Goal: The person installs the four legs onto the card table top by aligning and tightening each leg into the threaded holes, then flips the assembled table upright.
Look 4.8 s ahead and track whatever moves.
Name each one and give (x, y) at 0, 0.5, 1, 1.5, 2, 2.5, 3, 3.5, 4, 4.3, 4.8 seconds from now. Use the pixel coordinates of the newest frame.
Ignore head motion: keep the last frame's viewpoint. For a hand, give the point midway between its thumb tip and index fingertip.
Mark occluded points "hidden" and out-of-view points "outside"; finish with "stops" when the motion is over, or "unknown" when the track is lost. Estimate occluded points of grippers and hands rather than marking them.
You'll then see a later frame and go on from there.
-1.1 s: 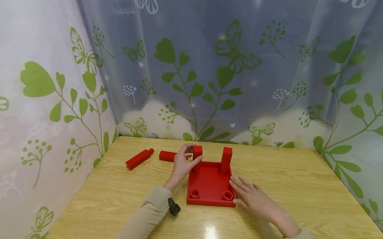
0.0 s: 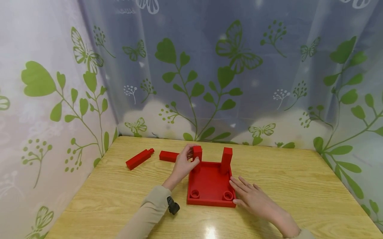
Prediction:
left hand: (199, 150) (200, 149) (200, 150) (198, 150) (197, 150) (198, 150) (198, 151) (198, 152) (197, 152) (196, 152) (190, 153)

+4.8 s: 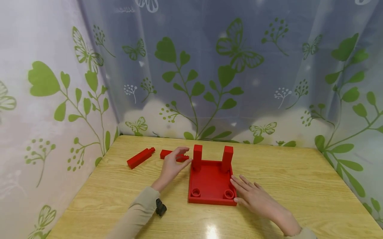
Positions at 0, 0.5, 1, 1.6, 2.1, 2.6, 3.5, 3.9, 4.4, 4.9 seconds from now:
red table leg: (169, 154) (169, 154) (169, 154) (173, 157) (174, 156) (171, 154) (185, 160) (205, 168) (227, 178) (230, 185)
left hand: (190, 153) (180, 150) (172, 150) (170, 153) (170, 153) (172, 147) (185, 151) (206, 158) (227, 166) (231, 173)

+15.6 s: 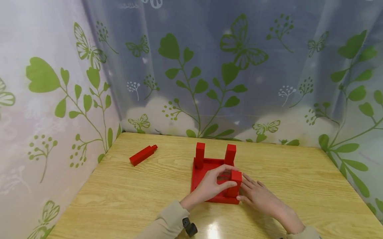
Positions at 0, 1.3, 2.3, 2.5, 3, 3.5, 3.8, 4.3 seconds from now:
red table leg: (144, 155) (144, 155) (143, 154) (143, 154) (142, 154) (145, 151) (149, 148) (164, 150)
left hand: (235, 174) (178, 157) (143, 150) (142, 154) (140, 154) (144, 147) (149, 142) (164, 142)

